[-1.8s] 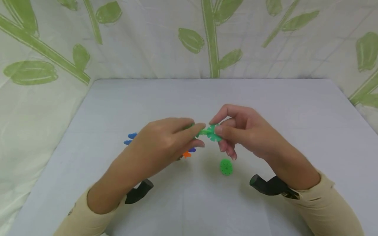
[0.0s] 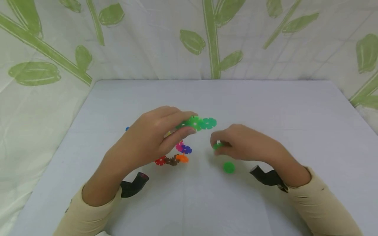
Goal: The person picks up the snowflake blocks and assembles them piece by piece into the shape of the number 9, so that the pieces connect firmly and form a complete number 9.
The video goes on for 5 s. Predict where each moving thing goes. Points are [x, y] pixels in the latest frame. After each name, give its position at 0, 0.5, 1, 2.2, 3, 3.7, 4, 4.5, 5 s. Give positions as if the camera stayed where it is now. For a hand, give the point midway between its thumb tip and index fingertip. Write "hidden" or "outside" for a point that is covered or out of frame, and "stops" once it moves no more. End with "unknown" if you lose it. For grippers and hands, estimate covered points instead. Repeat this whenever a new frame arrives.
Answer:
multicolored snowflake block assembly: [175, 138] [176, 136] [177, 136] [177, 136] [174, 133] [172, 134] stops
light green snowflake block: [218, 146] [226, 124] [226, 123] [223, 122] [220, 125] [218, 124] stops
light green snowflake block: [229, 168] [229, 168] [229, 168] [229, 168] [229, 168] [223, 165] [222, 143] [231, 123] [231, 126]
right hand: [213, 153] [224, 133] [225, 132] [221, 131] [215, 148] [224, 162] [215, 139] [230, 117] [230, 120]

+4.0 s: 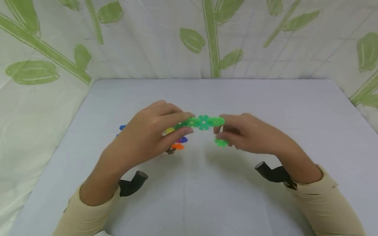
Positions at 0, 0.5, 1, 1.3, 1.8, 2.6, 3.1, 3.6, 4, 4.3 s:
multicolored snowflake block assembly: [170, 132] [170, 130] [170, 132] [172, 131] [173, 133] [180, 140] [177, 145] [176, 138] [174, 128] [173, 130]
light green snowflake block: [217, 122] [217, 123] [217, 124] [219, 127] [220, 122] [211, 130] [209, 137] [212, 131] [217, 116] [217, 137]
light green snowflake block: [222, 142] [232, 123] [232, 126] [232, 128] [233, 123] [225, 131] [223, 137] [226, 131] [229, 117] [226, 144]
left hand: [188, 128] [187, 127] [188, 129] [191, 128] [192, 129] [203, 135] [200, 140] [199, 133] [151, 125] [156, 115]
right hand: [216, 138] [231, 117] [230, 119] [232, 123] [235, 120] [225, 127] [223, 133] [224, 124] [226, 113] [215, 138]

